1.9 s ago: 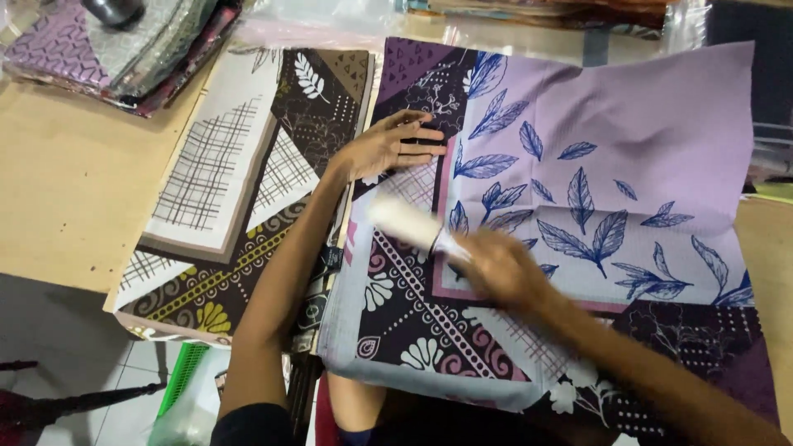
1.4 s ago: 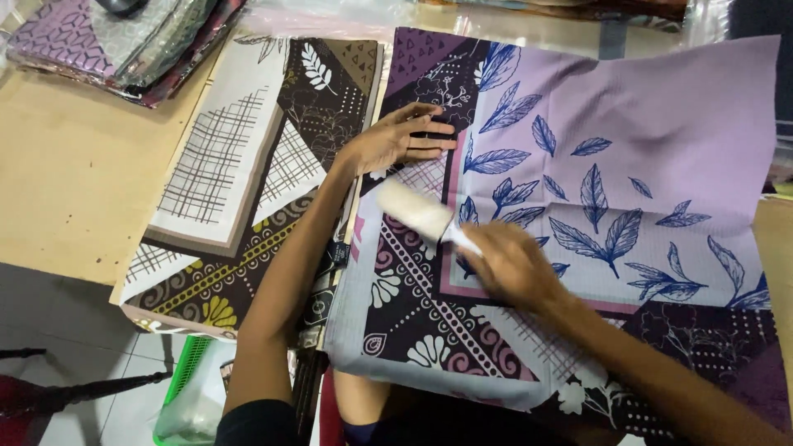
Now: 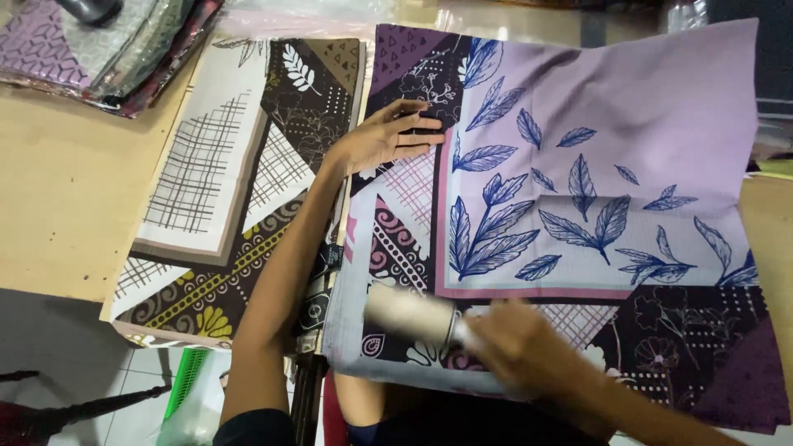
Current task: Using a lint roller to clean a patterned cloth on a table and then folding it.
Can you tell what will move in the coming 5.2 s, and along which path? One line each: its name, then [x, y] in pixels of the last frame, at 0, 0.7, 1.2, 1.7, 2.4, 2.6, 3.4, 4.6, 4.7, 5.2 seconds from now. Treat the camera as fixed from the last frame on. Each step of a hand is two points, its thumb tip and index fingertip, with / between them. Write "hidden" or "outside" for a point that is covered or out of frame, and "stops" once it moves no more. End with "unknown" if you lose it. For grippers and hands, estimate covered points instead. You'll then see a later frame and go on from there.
white lint roller: [419, 317] [493, 250] [598, 255] [698, 286] [559, 370] [646, 369] outside [602, 269] [681, 263] [627, 309]
left hand: [416, 119]/[430, 107] [448, 238]/[446, 189] [481, 289]/[475, 216] [465, 321]/[454, 242] [446, 335]/[437, 255] [446, 334]/[437, 254] [441, 337]/[434, 254] [520, 266]/[528, 190] stops
right hand: [470, 341]/[471, 327] [511, 318]/[502, 299] [609, 320]/[600, 301] [684, 358]/[667, 343] outside/[579, 428] outside/[632, 429] outside [610, 337]/[601, 318] [671, 327]/[658, 312] [637, 379]/[630, 357]

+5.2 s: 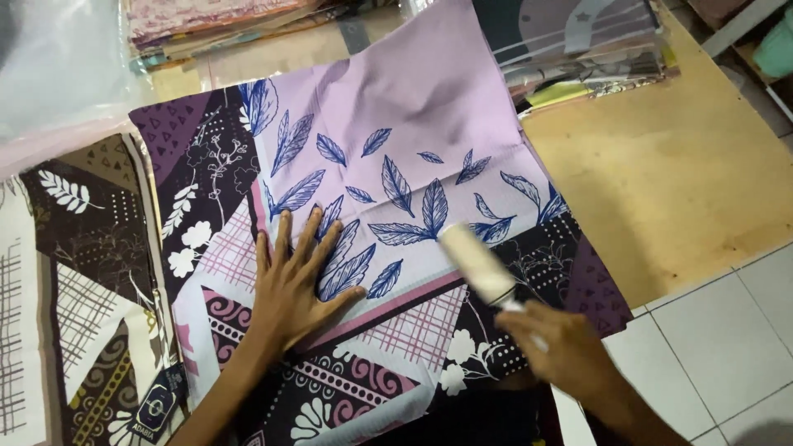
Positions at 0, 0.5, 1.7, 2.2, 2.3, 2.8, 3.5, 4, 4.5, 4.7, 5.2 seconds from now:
white lint roller: [483, 271] [504, 305] [456, 262] [385, 410] [379, 422] [252, 290] [260, 310] [254, 295] [254, 374] [258, 299] outside
left hand: [361, 293]/[338, 219] [359, 293]/[337, 219] [330, 253]/[333, 206] [329, 240]/[330, 197] [316, 238]/[314, 194] [225, 213]/[222, 177] [226, 210]/[220, 170] [214, 208]/[216, 174] [215, 208]/[213, 170] [216, 208]/[214, 170] [225, 209]/[216, 171]
right hand: [514, 330]/[501, 313] [539, 361]/[530, 349] [507, 294]/[508, 253] [434, 391]/[425, 377] [428, 397]/[415, 382] [302, 293]/[290, 282] [315, 322]/[315, 307] [314, 315]/[301, 300] [314, 359]/[310, 354] [311, 308]/[312, 295] outside/[298, 435]

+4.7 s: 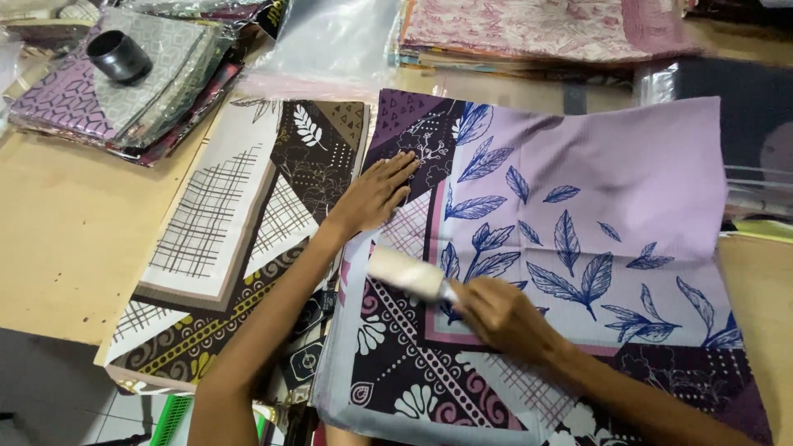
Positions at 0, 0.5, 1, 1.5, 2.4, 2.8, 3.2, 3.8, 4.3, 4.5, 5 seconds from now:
white lint roller: [414, 276] [372, 426] [416, 394] outside [635, 358] [638, 302] [607, 309] [553, 329] [584, 340] [633, 348] [571, 395]
left hand: [413, 190]/[421, 160] [413, 193]/[422, 162] [410, 359]/[409, 308] [430, 388]/[426, 321] [445, 352]/[430, 281] [468, 288]/[463, 216] [468, 289]/[464, 214] [474, 312]/[476, 236] [473, 318]/[478, 238] [473, 320]/[479, 238] [473, 329]/[483, 245]
right hand: [455, 307]/[457, 296] [444, 434]/[434, 405] outside outside [630, 430]/[640, 414] [640, 355]/[657, 348] [620, 369]/[637, 359] [568, 393]/[578, 370] [582, 413]/[608, 392] [630, 417]/[655, 399] outside

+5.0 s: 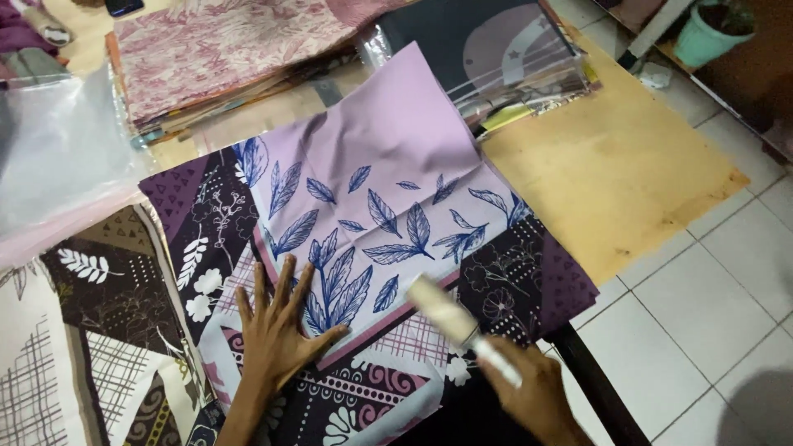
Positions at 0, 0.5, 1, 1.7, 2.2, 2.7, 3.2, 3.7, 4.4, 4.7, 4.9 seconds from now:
white lint roller: [451, 320] [512, 296] [612, 268] [544, 255] [342, 356] [336, 333] [255, 314] outside [472, 332] [503, 322] [471, 347]
left hand: [344, 334]/[309, 263] [389, 375]/[367, 294] [395, 389]/[379, 303] [359, 323]/[345, 270] [299, 242]/[295, 208] [297, 242]/[294, 208] [232, 244]/[237, 242] [227, 251]/[232, 241] [331, 420]/[294, 367] [347, 425]/[297, 364] [350, 422]/[300, 361]
right hand: [481, 364]/[485, 342] [535, 353]/[538, 330] [624, 322]/[636, 305] [558, 305]/[562, 284] [386, 347]/[394, 341] [375, 334]/[379, 325] [302, 304]/[290, 292] outside [493, 375]/[485, 388] [515, 376]/[512, 385] [502, 385]/[496, 397]

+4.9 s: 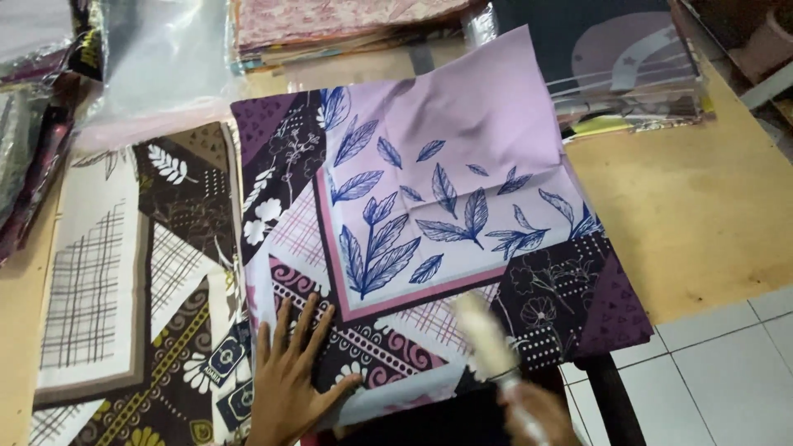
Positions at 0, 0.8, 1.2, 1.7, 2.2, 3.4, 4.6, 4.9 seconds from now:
white lint roller: [491, 347] [443, 245] [546, 203] [601, 194] [601, 203] [589, 201] [549, 229] [580, 237]
left hand: [362, 376]/[331, 304] [391, 263]/[367, 194] [392, 262]/[367, 194] [393, 261]/[366, 192] [395, 262]/[367, 192] [392, 267]/[366, 197] stops
right hand: [514, 393]/[504, 404] [467, 282]/[468, 268] [548, 248]/[559, 245] [596, 233]/[611, 229] [595, 244]/[616, 233] [586, 242]/[604, 236] [551, 278]/[569, 275] [580, 280]/[601, 269]

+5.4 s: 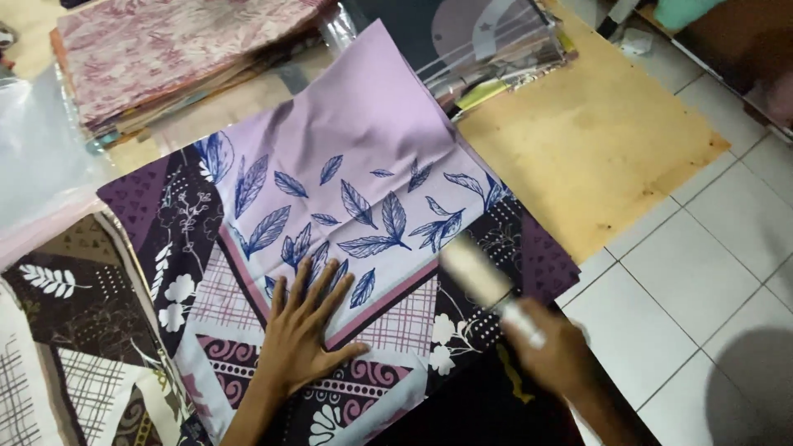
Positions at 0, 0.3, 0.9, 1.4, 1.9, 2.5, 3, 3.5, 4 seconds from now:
white lint roller: [486, 280] [555, 259] [498, 251] [480, 191] [448, 195] [403, 235] [416, 189] [259, 378] [267, 395]
left hand: [366, 352]/[350, 274] [368, 352]/[350, 275] [353, 326]/[322, 258] [337, 317]/[297, 254] [337, 318]/[295, 255] [338, 319]/[295, 256] [288, 288]/[264, 243] [191, 249]/[200, 233] [188, 248]/[197, 233]
right hand: [507, 325]/[513, 311] [570, 312]/[576, 299] [511, 299]/[517, 288] [494, 240]/[503, 226] [460, 242]/[473, 232] [430, 270]/[435, 254] [445, 226]/[446, 206] [306, 354]/[303, 346] [314, 376]/[311, 370]

